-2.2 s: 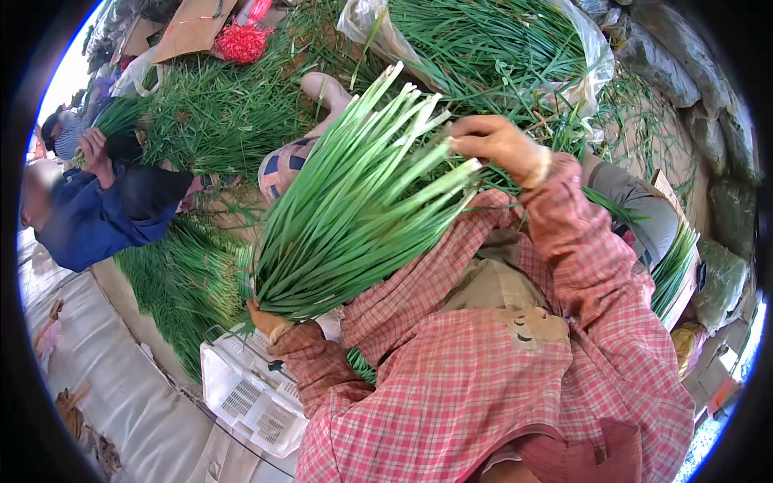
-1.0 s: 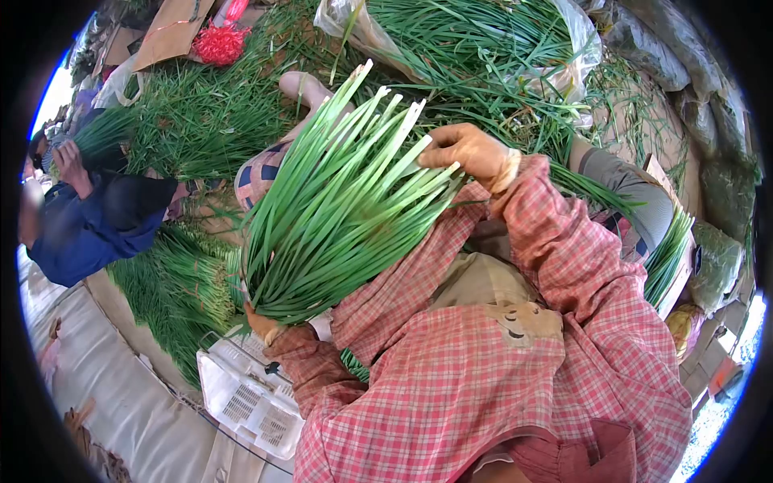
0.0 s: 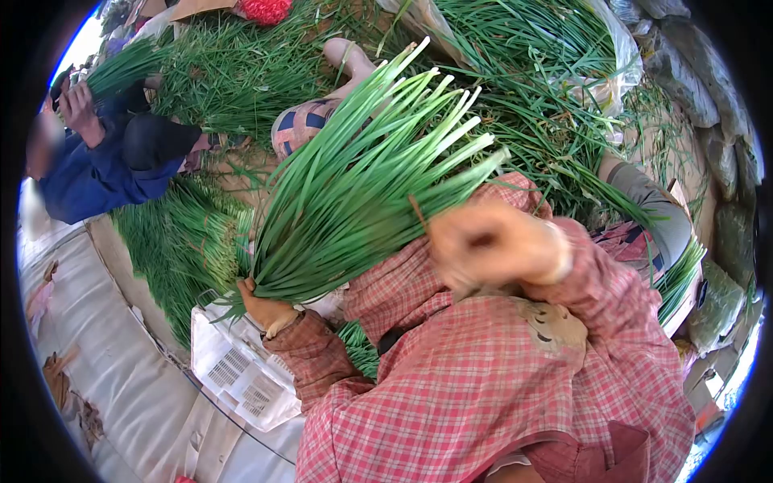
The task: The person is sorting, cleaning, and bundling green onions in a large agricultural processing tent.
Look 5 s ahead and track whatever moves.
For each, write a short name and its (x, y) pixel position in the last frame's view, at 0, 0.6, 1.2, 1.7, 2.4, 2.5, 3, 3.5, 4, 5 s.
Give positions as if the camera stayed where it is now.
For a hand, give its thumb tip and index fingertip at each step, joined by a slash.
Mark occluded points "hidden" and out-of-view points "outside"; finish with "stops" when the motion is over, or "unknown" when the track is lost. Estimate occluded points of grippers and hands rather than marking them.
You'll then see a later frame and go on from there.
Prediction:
bunch of green onions: (356, 193) (359, 185) (349, 192) (347, 193) (369, 193) (376, 190) (380, 200) (377, 199) (381, 188) (372, 203)
left hand: (256, 277)/(252, 265) (281, 276)/(280, 273) (282, 282)/(283, 274) (294, 275)/(294, 265) (279, 273)/(279, 264) (271, 264)/(274, 255) (254, 259)/(266, 251) (244, 257)/(259, 241) (246, 258)/(263, 252) (245, 260)/(250, 247)
right hand: (464, 273)/(461, 269) (734, 238)/(742, 224) (471, 145)/(479, 143) (487, 174)/(486, 156) (541, 78)/(542, 81) (519, 58)/(520, 59) (554, 94)/(555, 95) (428, 62)/(415, 42) (475, 108)/(467, 97) (440, 128)/(444, 117)

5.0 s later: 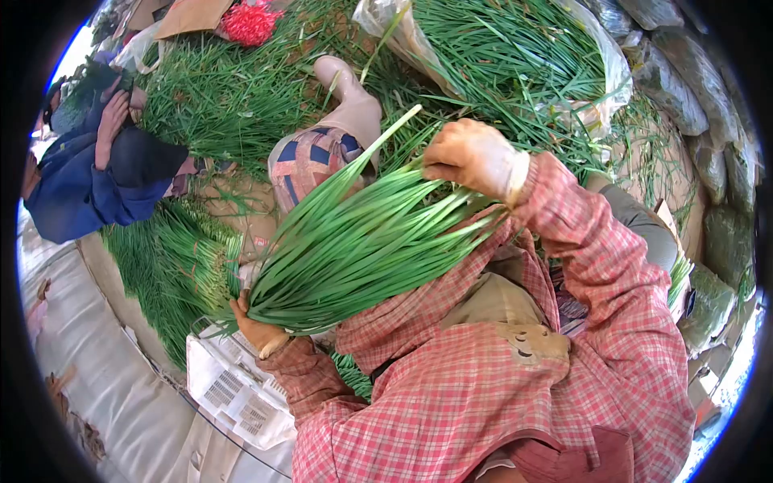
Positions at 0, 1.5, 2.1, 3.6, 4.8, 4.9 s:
bunch of green onions: (360, 248) hidden (458, 344) (251, 440) (656, 175) (616, 218)
right hand: (426, 178)/(430, 166) (555, 164)/(544, 141) (501, 305)/(404, 301) (505, 353)/(473, 311) (633, 285)/(628, 243) (606, 318)/(607, 261)

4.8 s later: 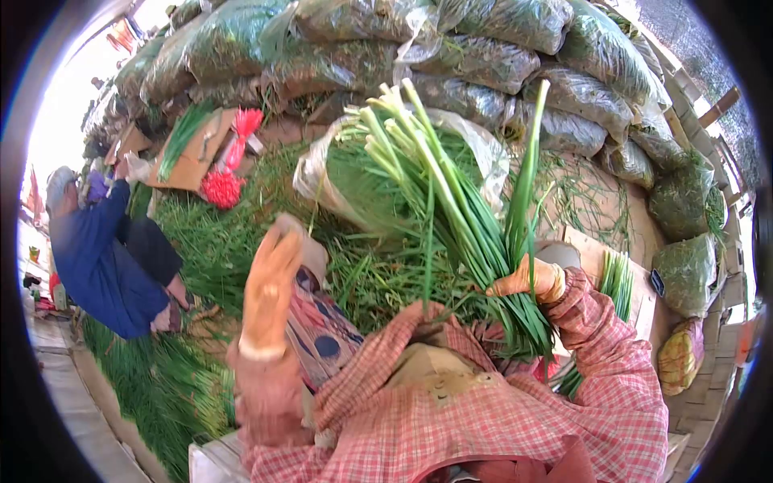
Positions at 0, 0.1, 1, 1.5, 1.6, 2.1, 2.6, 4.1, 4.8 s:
bunch of green onions: (465, 217) (444, 259) (393, 295) (411, 321) (405, 325) (393, 311) (401, 300) (444, 319) (344, 212)
left hand: (286, 282)/(292, 235) (315, 263)/(329, 223) (346, 263)/(373, 223) (367, 251)/(373, 245) (367, 249)/(372, 247) (354, 259)/(369, 235) (380, 254)/(397, 242) (376, 241)/(388, 244) (208, 219)/(217, 219)
right hand: (487, 294)/(472, 270) (475, 325)/(458, 289) (448, 358)/(435, 312) (418, 305)/(422, 284) (381, 292)/(388, 277) (399, 273)/(403, 276) (326, 268)/(322, 252) (395, 245)/(395, 247) (552, 195)/(541, 187)

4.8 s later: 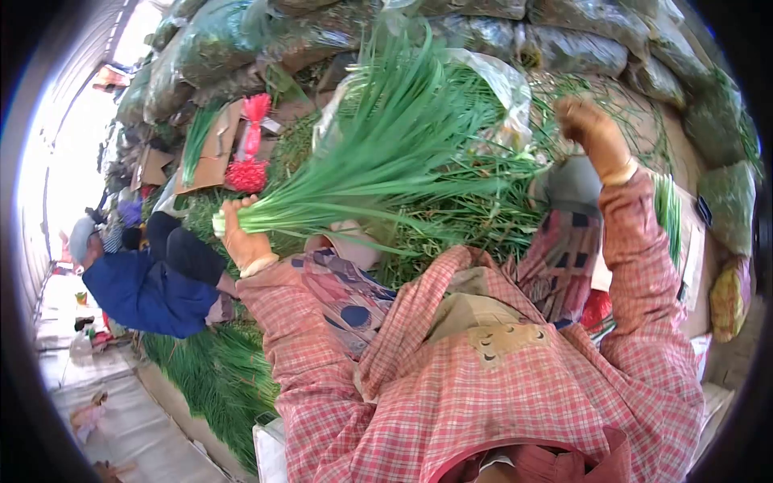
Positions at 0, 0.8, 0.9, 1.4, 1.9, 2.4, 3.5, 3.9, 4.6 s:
bunch of green onions: (356, 167) (236, 263) (247, 227) (669, 10) (701, 276) (659, 248) hidden hidden hidden
left hand: (222, 207)/(232, 205) (98, 324)/(104, 322) (90, 259)/(98, 252) unknown
right hand: (573, 108)/(559, 102) (513, 178)/(509, 157) (498, 175)/(504, 112) unknown

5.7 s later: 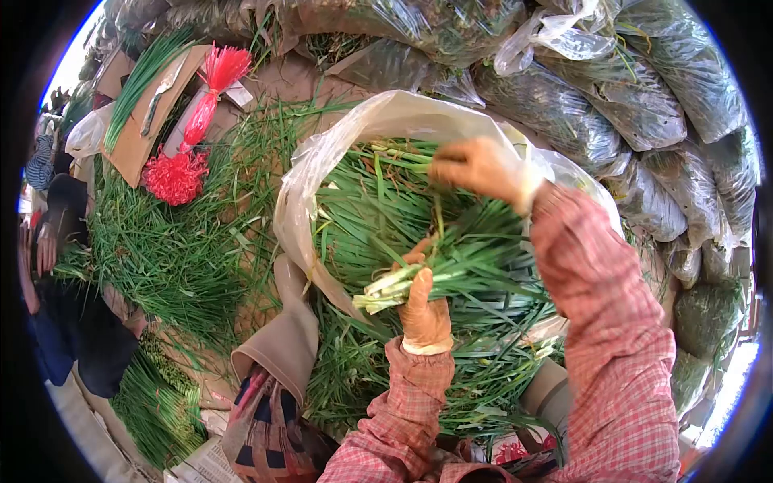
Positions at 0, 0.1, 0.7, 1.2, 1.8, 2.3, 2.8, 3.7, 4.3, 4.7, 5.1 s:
bunch of green onions: (465, 260) (453, 260) (453, 301) (490, 379) outside outside outside outside outside outside outside
left hand: (426, 274)/(418, 255) (426, 278)/(418, 257) (431, 317)/(418, 288) (484, 424)/(415, 332) unknown
right hand: (438, 197)/(435, 188) (421, 164)/(424, 145) (428, 178)/(435, 153) (496, 298)/(498, 263) outside unknown

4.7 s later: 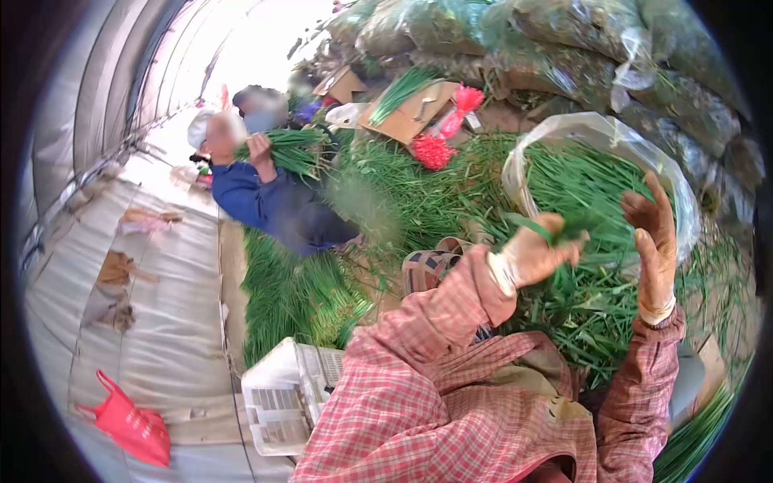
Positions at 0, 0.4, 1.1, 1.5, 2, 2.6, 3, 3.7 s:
bunch of green onions: (574, 242) (479, 261) (445, 278) (422, 283) (413, 278) (406, 280) (428, 290) (425, 285)
left hand: (568, 230)/(582, 228) (423, 160)/(438, 186) (350, 270)/(362, 275) (322, 278)/(331, 292) (310, 266)/(323, 275) (315, 270)/(327, 277) (310, 293)/(322, 299) (315, 291)/(326, 298)
right hand: (632, 239)/(647, 186) (537, 345)/(504, 312) (706, 328)/(700, 326) (499, 274)/(497, 213) (515, 211)/(508, 216) (462, 263)/(470, 265) (573, 265)/(573, 242) (502, 276)/(498, 256)

